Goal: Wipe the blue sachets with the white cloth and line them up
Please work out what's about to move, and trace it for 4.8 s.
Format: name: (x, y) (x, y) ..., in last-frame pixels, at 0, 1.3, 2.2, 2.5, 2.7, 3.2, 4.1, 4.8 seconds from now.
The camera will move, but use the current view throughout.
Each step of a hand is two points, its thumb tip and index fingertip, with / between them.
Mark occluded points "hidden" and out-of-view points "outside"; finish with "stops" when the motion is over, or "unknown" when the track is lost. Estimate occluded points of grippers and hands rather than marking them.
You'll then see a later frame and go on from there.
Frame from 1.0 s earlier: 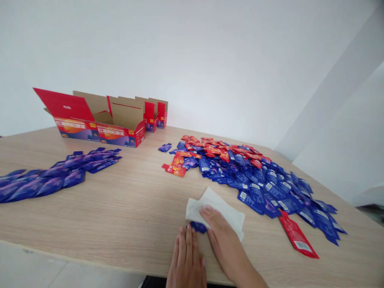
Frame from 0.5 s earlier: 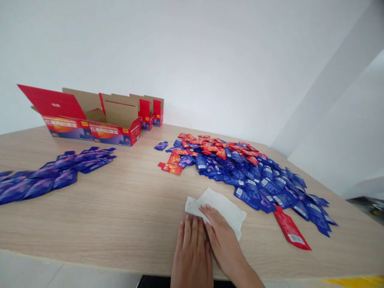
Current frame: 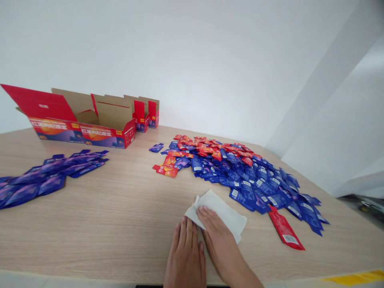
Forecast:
white cloth: (218, 213) (229, 210) (240, 207) (224, 205) (228, 213) (216, 214) (239, 208) (232, 207)
right hand: (213, 219)/(205, 206) (217, 221)/(210, 207) (220, 215)/(215, 202) (214, 223)/(206, 209) (216, 222)/(210, 207) (212, 228)/(203, 213) (220, 218)/(214, 205) (220, 222)/(212, 207)

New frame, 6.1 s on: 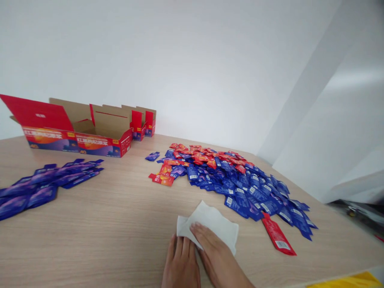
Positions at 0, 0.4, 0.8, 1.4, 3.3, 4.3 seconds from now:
white cloth: (209, 224) (213, 220) (223, 214) (221, 226) (241, 220) (238, 218)
blue sachet: hidden hidden (202, 226) (193, 230) (99, 195) (77, 186)
left hand: (196, 257)/(194, 234) (198, 257)/(194, 234) (198, 257)/(194, 234) (190, 258)/(193, 234) (113, 204)/(116, 197) (101, 194)/(97, 200)
right hand: (209, 235)/(199, 219) (208, 234)/(199, 219) (212, 229)/(204, 215) (214, 231)/(204, 217) (231, 224)/(228, 214) (223, 226)/(216, 217)

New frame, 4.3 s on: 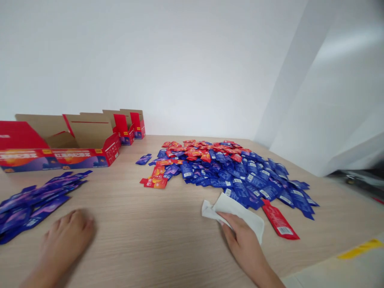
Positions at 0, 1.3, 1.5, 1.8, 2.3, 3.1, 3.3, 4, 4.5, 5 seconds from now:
white cloth: (235, 214) (233, 221) (233, 221) (228, 213) (231, 215) (204, 225) (191, 228) (222, 217) (224, 207) (227, 215)
blue sachet: hidden (197, 224) (177, 223) (179, 242) (189, 238) (194, 241) (195, 240) (197, 236) (199, 233) (202, 232)
left hand: (84, 212)/(83, 218) (177, 219)/(189, 223) (181, 221)/(183, 221) (178, 229)/(179, 221) (178, 262)/(193, 236) (181, 273)/(183, 245) (185, 276)/(191, 251) (186, 269)/(187, 243) (190, 267)/(186, 244) (196, 269)/(189, 244)
right hand: (221, 224)/(214, 215) (203, 225)/(198, 229) (188, 243)/(176, 236) (218, 219)/(216, 210) (233, 226)/(228, 216) (212, 239)/(201, 222) (195, 252)/(181, 233) (211, 236)/(201, 222) (233, 217)/(228, 205) (221, 228)/(211, 215)

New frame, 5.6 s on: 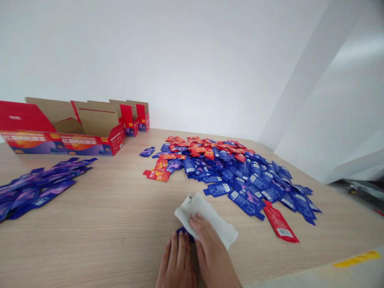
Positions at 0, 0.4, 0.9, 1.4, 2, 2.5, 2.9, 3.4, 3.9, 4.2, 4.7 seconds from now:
white cloth: (206, 218) (202, 215) (196, 220) (215, 218) (225, 213) (222, 220) (206, 222) (225, 213) (234, 213) (220, 211) (230, 210)
blue sachet: (185, 234) (190, 234) (191, 233) (192, 231) (197, 228) (196, 227) (197, 227) (197, 226) (200, 224) (196, 227) (199, 222)
right hand: (204, 235)/(192, 219) (206, 234)/(195, 221) (203, 245)/(187, 227) (212, 243)/(195, 222) (217, 234)/(204, 215) (219, 229)/(209, 211) (204, 244)/(186, 226) (217, 234)/(201, 212) (229, 230)/(216, 205) (218, 232)/(201, 210) (225, 227)/(208, 203)

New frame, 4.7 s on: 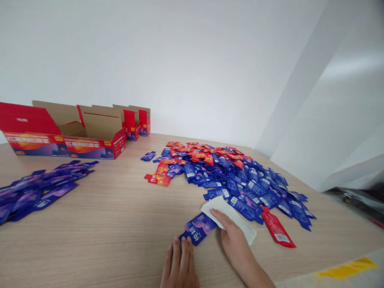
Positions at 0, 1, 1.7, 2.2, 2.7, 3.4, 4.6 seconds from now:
white cloth: (229, 216) (201, 226) (226, 216) (241, 223) (200, 223) (213, 223) (204, 220)
blue sachet: (199, 228) hidden (201, 231) (201, 217) hidden hidden hidden
left hand: (190, 263)/(189, 241) (191, 265)/(191, 244) (189, 259)/(192, 240) (186, 224)/(191, 222) (192, 259)/(192, 239) (195, 250)/(196, 232) (199, 260)/(198, 241)
right hand: (224, 232)/(208, 209) (208, 248)/(191, 224) (228, 231)/(214, 211) (245, 224)/(236, 213) (203, 246)/(184, 226) (214, 246)/(195, 226) (201, 244)/(185, 228)

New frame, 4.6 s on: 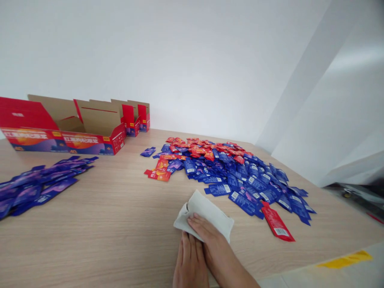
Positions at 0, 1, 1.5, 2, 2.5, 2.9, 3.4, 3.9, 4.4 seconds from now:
white cloth: (204, 216) (230, 208) (217, 210) (214, 216) (233, 207) (228, 206) (203, 219) (211, 210) (233, 213)
blue sachet: hidden (203, 218) (198, 222) (192, 227) (202, 218) (201, 219) (198, 223) (195, 228) (183, 211)
left hand: (198, 254)/(198, 236) (200, 252)/(196, 232) (198, 250)/(196, 234) (197, 251)/(196, 233) (197, 251)/(196, 232) (199, 253)/(197, 233) (198, 256)/(197, 236) (199, 258)/(197, 236) (177, 225)/(177, 213)
right hand: (201, 239)/(185, 223) (222, 228)/(208, 206) (216, 228)/(204, 207) (212, 234)/(196, 217) (221, 221)/(207, 203) (218, 222)/(204, 203) (211, 230)/(196, 213) (212, 233)/(196, 215) (229, 226)/(217, 210)

